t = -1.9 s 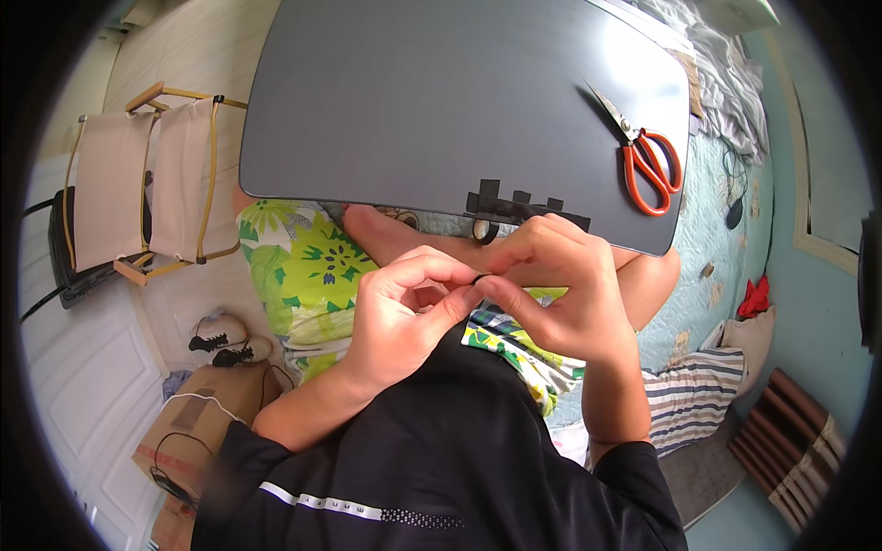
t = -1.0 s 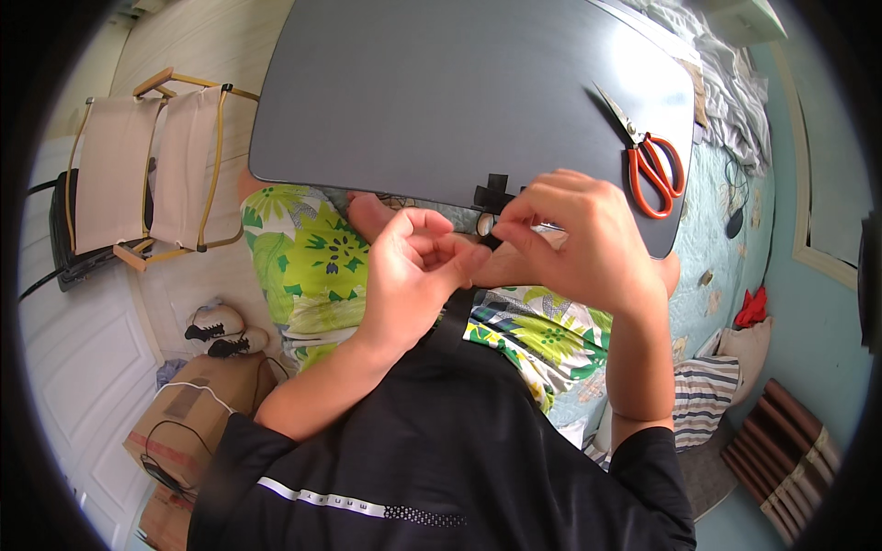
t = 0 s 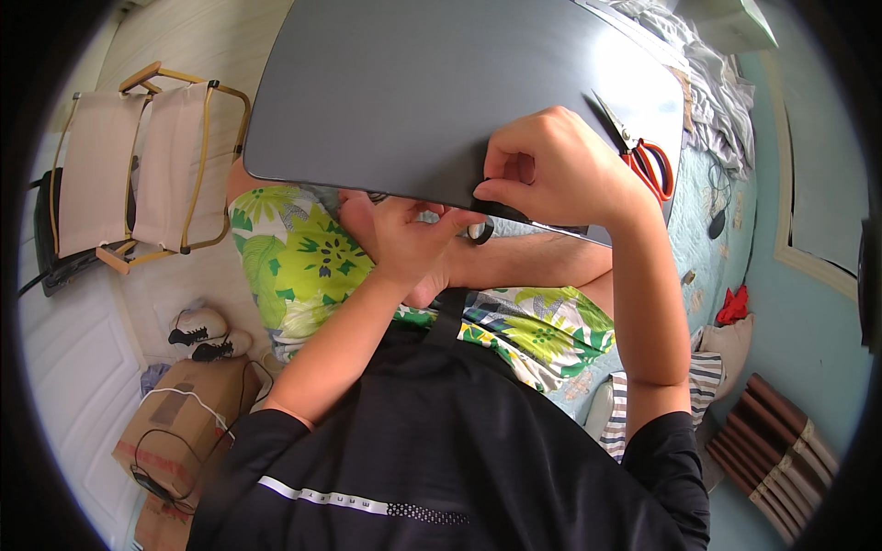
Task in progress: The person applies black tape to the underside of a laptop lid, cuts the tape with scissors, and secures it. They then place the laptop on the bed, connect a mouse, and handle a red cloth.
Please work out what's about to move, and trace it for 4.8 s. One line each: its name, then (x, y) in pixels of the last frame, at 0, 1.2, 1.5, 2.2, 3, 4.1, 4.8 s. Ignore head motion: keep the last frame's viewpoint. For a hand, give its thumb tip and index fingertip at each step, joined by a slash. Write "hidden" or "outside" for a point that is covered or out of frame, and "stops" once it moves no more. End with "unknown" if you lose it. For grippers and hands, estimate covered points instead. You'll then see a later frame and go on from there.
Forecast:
short piece of black tape: (482, 204) (470, 258) (480, 227) (479, 212) (478, 211) (479, 204) hidden
left hand: (477, 215)/(456, 198) (444, 236)/(468, 243) (472, 241)/(470, 233) (475, 221)/(473, 227) (471, 220)/(469, 227) (469, 209)/(455, 200) (484, 198)/(487, 204)
right hand: (494, 191)/(508, 177) (500, 252)/(509, 242) (498, 215)/(512, 205) (491, 193)/(507, 184) stops

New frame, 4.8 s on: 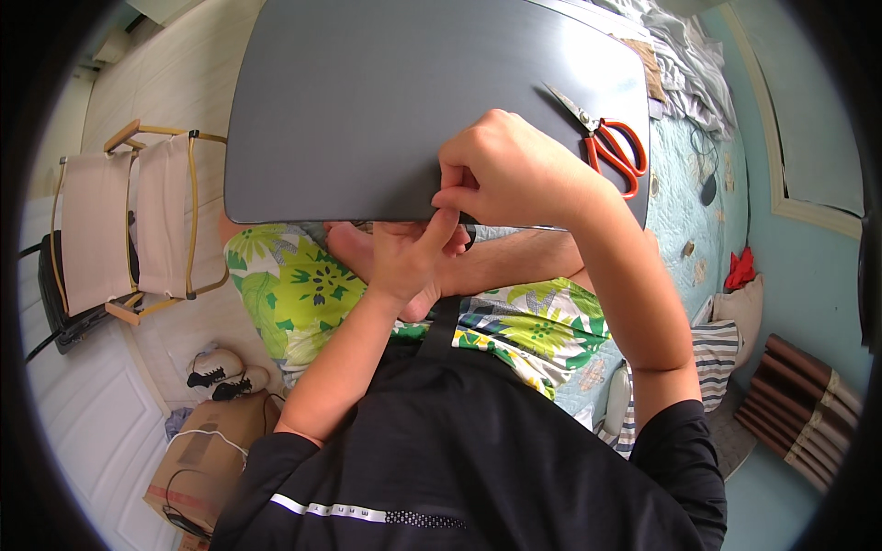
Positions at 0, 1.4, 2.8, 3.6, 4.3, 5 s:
dark gray lap table: (437, 107) (437, 107) (444, 110) (462, 108) stops
roll of black tape: (467, 237) (467, 237) (467, 237) (453, 233) (466, 279) (464, 286)
left hand: (453, 206)/(458, 211) (448, 216)/(441, 231) (428, 180)/(440, 188) (427, 175)/(429, 185) (443, 189)/(440, 196) (410, 172)/(428, 197)
right hand: (452, 197)/(470, 187) (452, 196)/(465, 185) (552, 256)/(558, 265) (446, 232)/(461, 237) (458, 287)/(476, 292) (461, 295)/(473, 298)

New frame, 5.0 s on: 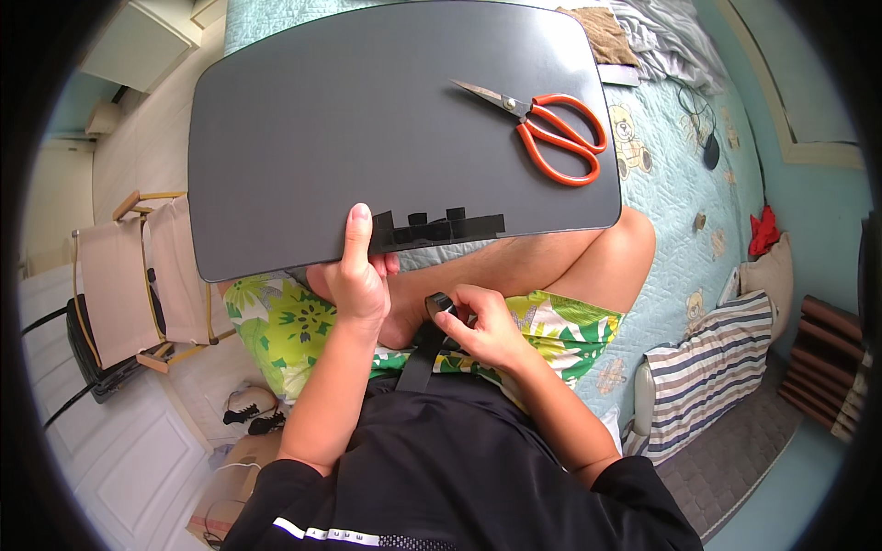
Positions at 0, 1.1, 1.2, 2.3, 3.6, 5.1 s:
dark gray lap table: (402, 129) (386, 116) (384, 111) (370, 84) (393, 130) (393, 130)
roll of black tape: (441, 307) (382, 308) (372, 306) hidden (384, 326) (405, 327)
left hand: (348, 210)/(373, 229) (377, 281)/(385, 304) (368, 275)/(372, 297) (349, 152)/(358, 167) (348, 266)/(394, 292) (419, 351)/(418, 343)
right hand: (438, 316)/(454, 318) (511, 205)/(485, 225) (511, 199)/(486, 221) (506, 104)/(486, 153) (440, 299)/(435, 294) (440, 342)/(436, 309)

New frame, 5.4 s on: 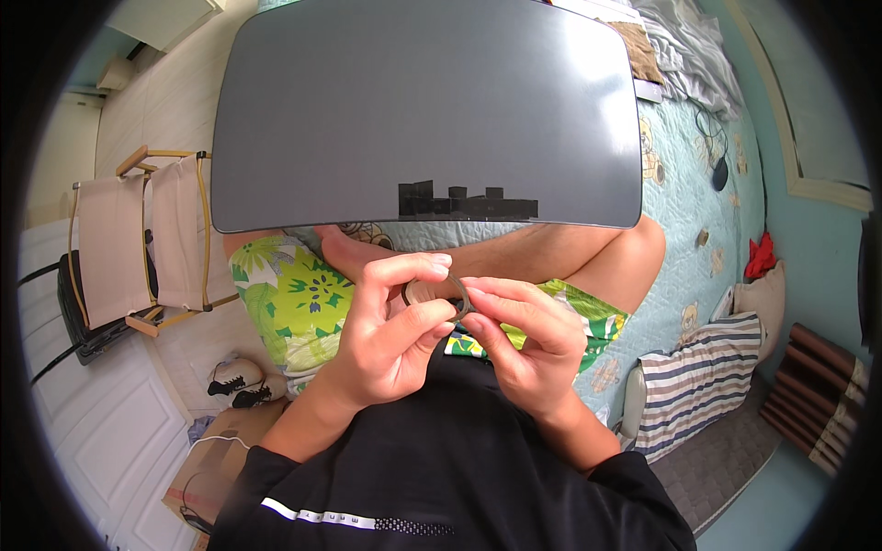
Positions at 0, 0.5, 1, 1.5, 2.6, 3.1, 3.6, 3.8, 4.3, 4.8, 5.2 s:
roll of black tape: (436, 298) (438, 333) (435, 336) (447, 321) (458, 340) (452, 344) (454, 343) (453, 338) (448, 339) (413, 333) (434, 337)
left hand: (453, 320)/(451, 312) (448, 360)/(450, 351) (452, 360)/(449, 352) (468, 338)/(442, 333) (451, 385)/(435, 369) (443, 399)/(431, 376) (457, 383)/(443, 361) (460, 369)/(448, 352) (456, 364)/(440, 357) (420, 347)/(409, 346) (441, 369)/(423, 359)
right hand: (466, 320)/(473, 292) (472, 344)/(482, 335) (474, 337)/(483, 334) (483, 307)/(491, 306) (492, 308)/(498, 296) (495, 312)/(505, 310) (503, 310)/(514, 305) (498, 311)/(505, 306) (498, 313)/(526, 314) (527, 325)/(570, 336) (530, 296)/(565, 302)

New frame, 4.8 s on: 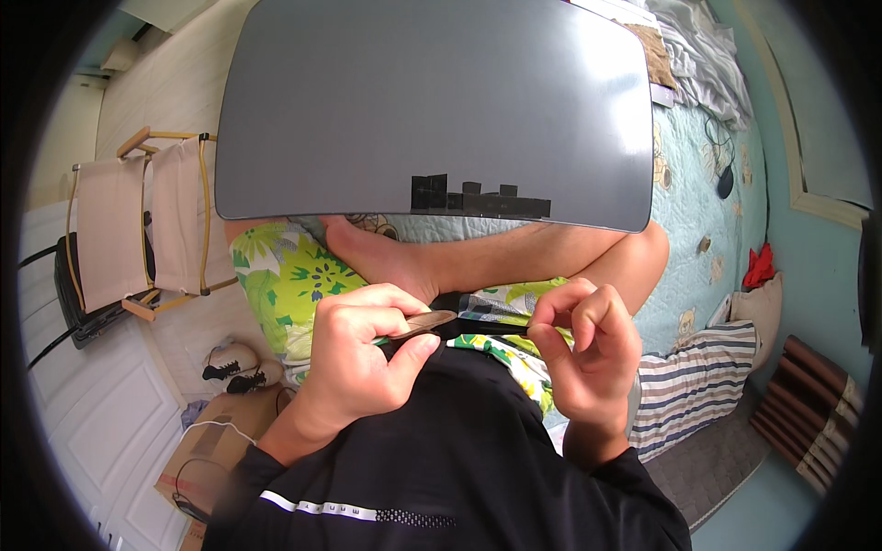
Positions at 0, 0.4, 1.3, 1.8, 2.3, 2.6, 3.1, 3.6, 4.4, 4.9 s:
red-handled scissors: outside outside outside outside outside outside outside outside outside (528, 6)
roll of black tape: (420, 328) (444, 335) (409, 181) (393, 196) (395, 212) (395, 212) (384, 200) (377, 201) (317, 18) outside
left hand: (427, 343)/(416, 341) (452, 369)/(431, 355) (398, 185)/(374, 211) (370, 196)/(342, 211) (371, 228)/(373, 248) (377, 238)/(369, 247) (370, 199)/(359, 219) (376, 202)/(351, 218) outside/(343, 37) outside
right hand: (535, 325)/(578, 339) (539, 297)/(574, 304) (536, 187)/(571, 195) (533, 195)/(562, 208) (532, 201)/(567, 215) (535, 205)/(573, 215) (539, 200)/(573, 216) (544, 196)/(573, 215) (596, 21)/(616, 39) (548, 18)/(547, 0)

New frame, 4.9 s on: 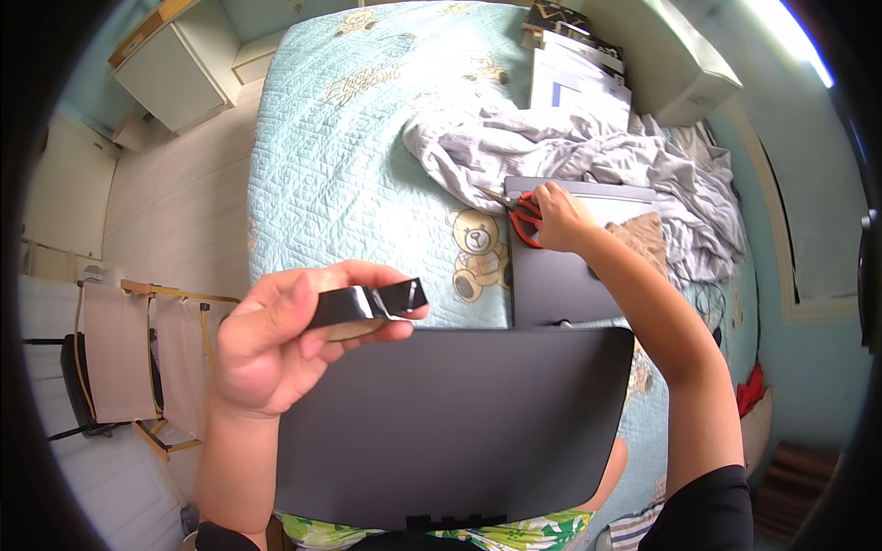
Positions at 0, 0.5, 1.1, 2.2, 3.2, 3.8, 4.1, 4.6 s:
red-handled scissors: (521, 214) (599, 249) outside outside (542, 434) (534, 482) stops
roll of black tape: (345, 313) (347, 439) outside outside outside outside outside (343, 541)
left hand: (295, 266)/(310, 360) (326, 455)/(362, 459) outside outside outside outside (377, 537)/(350, 538) outside
right hand: (541, 230)/(542, 201) (598, 273)/(600, 260) outside outside (558, 455)/(571, 434) outside outside outside

